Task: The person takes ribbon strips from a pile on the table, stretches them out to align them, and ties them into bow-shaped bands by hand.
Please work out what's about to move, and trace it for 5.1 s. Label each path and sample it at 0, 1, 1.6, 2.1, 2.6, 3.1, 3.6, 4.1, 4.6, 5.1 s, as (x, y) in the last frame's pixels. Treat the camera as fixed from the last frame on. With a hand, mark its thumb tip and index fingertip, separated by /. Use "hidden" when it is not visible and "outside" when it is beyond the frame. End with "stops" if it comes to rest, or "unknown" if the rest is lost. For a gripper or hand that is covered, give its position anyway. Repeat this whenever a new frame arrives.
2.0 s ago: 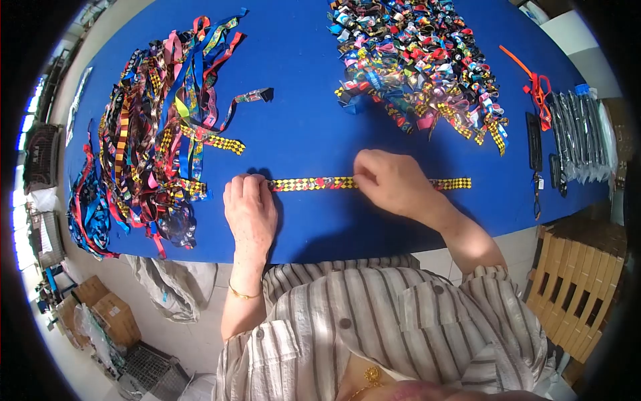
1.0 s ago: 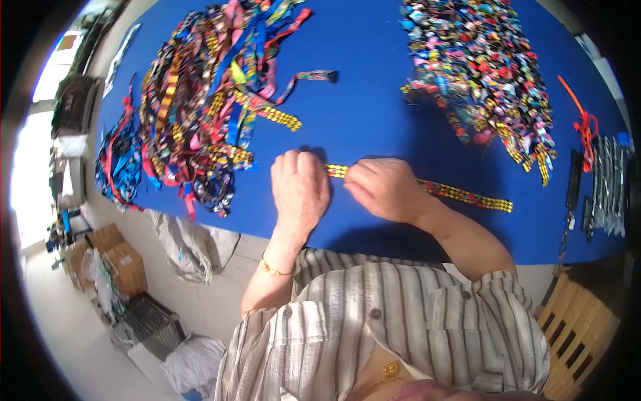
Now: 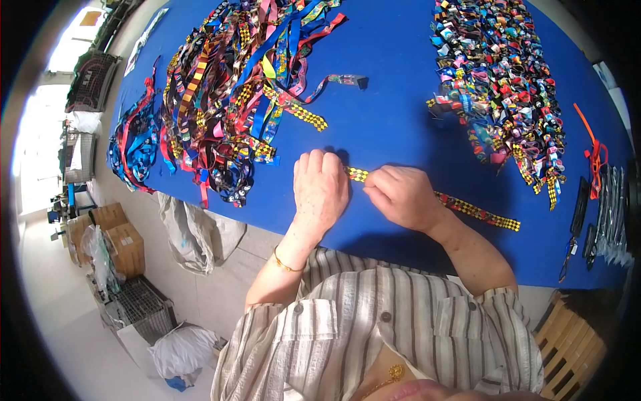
red floral patterned ribbon: (309, 100) (309, 100) (309, 99) (339, 142) (372, 177) (401, 165) (414, 167) (413, 170) (410, 169) (399, 166)
left hand: (338, 167)/(337, 164) (338, 168)/(337, 164) (311, 110)/(305, 100) (357, 161)/(356, 156) (370, 183)/(358, 186) (315, 146)/(306, 148) (300, 140)/(293, 147) (298, 138)/(288, 147) (287, 141)/(281, 140) (327, 166)/(309, 142)
right hand: (370, 190)/(377, 188) (369, 190)/(377, 186) (370, 191)/(377, 187) (382, 182)/(380, 151) (412, 177)/(419, 176) (490, 192)/(497, 197) (507, 200)/(510, 205) (515, 207)/(518, 214) (517, 204)/(522, 206) (487, 200)/(494, 203)

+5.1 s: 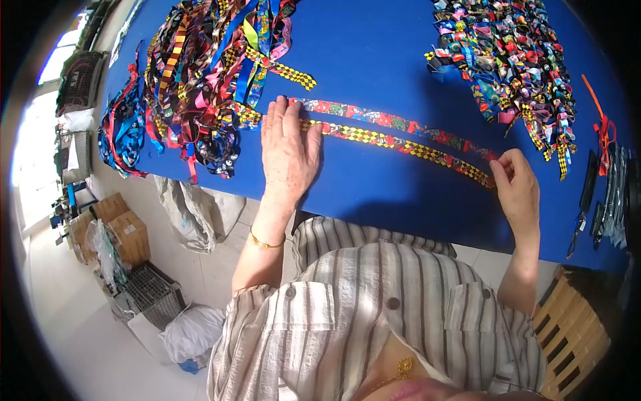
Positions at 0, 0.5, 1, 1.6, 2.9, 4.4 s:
red floral patterned ribbon: (397, 122) (400, 124) (404, 124) (420, 130) (447, 137) (434, 61)
left hand: (316, 125)/(295, 101) (303, 123)/(290, 103) (291, 122)/(283, 112) (314, 133)/(313, 124) (355, 121)/(362, 105) (421, 79)/(425, 68)
right hand: (496, 162)/(504, 167) (503, 164)/(511, 170) (505, 165)/(512, 171) (445, 142)/(453, 141) (381, 115)/(385, 109) (449, 83)/(432, 61)

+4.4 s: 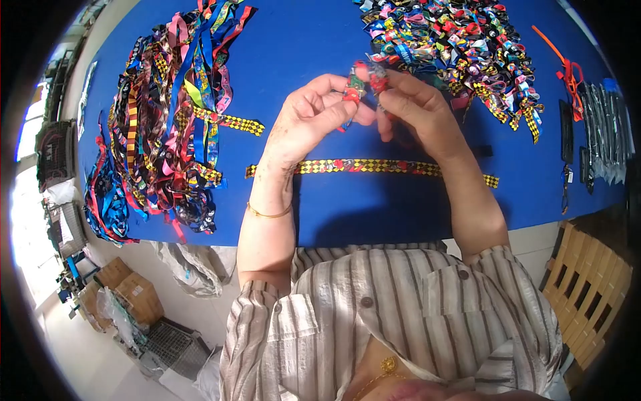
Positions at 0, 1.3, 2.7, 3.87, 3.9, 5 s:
red floral patterned ribbon: (365, 76) (369, 84) (343, 82) (327, 78) (328, 79) (335, 97)
left hand: (355, 100)/(358, 85) (362, 101)/(372, 103) (344, 86)/(350, 91) (310, 72)/(320, 74) (310, 73)/(319, 73) (305, 79)/(317, 82)
right hand: (383, 96)/(362, 77) (379, 111)/(356, 72) (366, 106)/(362, 99) (347, 133)/(360, 138) (352, 128)/(364, 131) (375, 98)/(362, 88)

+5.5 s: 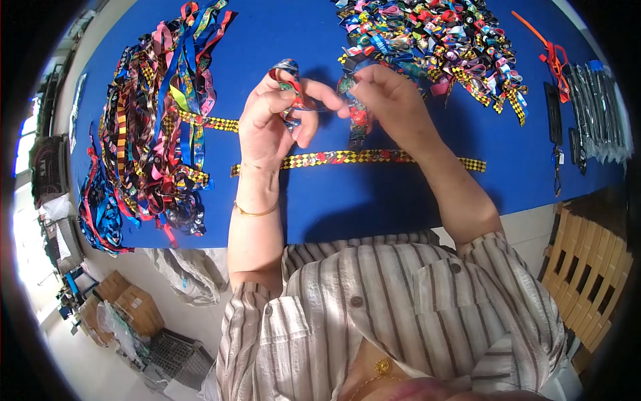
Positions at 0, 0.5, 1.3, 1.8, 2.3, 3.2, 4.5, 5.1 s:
red floral patterned ribbon: (319, 100) (329, 96) (331, 86) (332, 81) (326, 85) (337, 85) (342, 98) (347, 101)
left hand: (286, 88)/(305, 79) (314, 98)/(330, 84) (310, 71)/(322, 78) (307, 70)/(318, 75) (291, 70)/(308, 71) (326, 82)/(341, 87) (342, 95)/(341, 90) (348, 93)/(339, 97)
right hand: (352, 85)/(349, 89) (350, 91)/(347, 89) (363, 72)/(359, 65) (376, 63)/(368, 63) (368, 72)/(362, 72) (365, 74)/(360, 68) (352, 94)/(347, 92) (352, 84)/(356, 93)

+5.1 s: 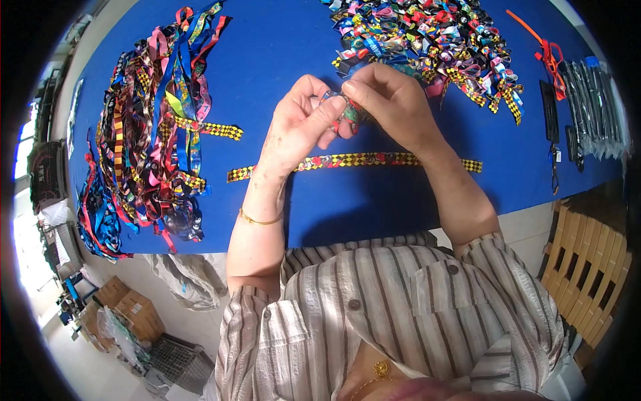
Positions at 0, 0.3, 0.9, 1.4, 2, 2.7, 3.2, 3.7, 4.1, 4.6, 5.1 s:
red floral patterned ribbon: (340, 105) (328, 107) (319, 100) (326, 108) (333, 113) (324, 103) (323, 103) (327, 100) (333, 104) (331, 96) (344, 103)
left hand: (342, 97)/(332, 101) (331, 91)/(324, 98) (323, 94)/(312, 97) (326, 113)/(307, 109) (333, 122)/(313, 112) (320, 90)/(312, 98) (321, 91)/(311, 97) (325, 105)/(307, 107) (335, 114)/(312, 110) (330, 100)/(315, 106) (336, 108)/(330, 115)
right hand: (346, 88)/(349, 97) (341, 103)/(348, 99) (337, 112)/(338, 102) (334, 123)/(342, 106) (343, 125)/(341, 111) (341, 103)/(342, 98) (341, 110)/(343, 104) (346, 113)/(347, 107) (343, 110)/(345, 92) (341, 98)/(336, 92) (349, 90)/(348, 101)

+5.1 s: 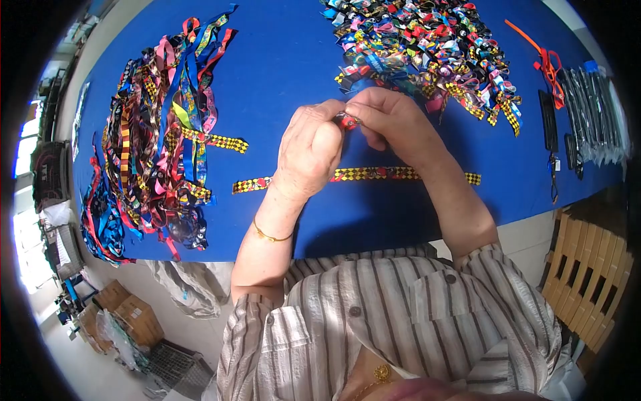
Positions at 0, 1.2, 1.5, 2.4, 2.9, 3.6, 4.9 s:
red floral patterned ribbon: (346, 120) (352, 105) (352, 111) (339, 115) (340, 120) (335, 115) (335, 110)
left hand: (339, 124)/(333, 132) (335, 118)/(346, 99) (327, 124)/(353, 112) (335, 123)/(334, 117) (334, 127)/(332, 120) (333, 119)/(328, 112) (334, 106)/(341, 110)
right hand: (351, 108)/(350, 117) (367, 92)/(373, 90) (366, 91)/(371, 91) (355, 102)/(354, 103) (356, 107)/(355, 105) (346, 122)/(350, 128) (347, 103)/(350, 106)

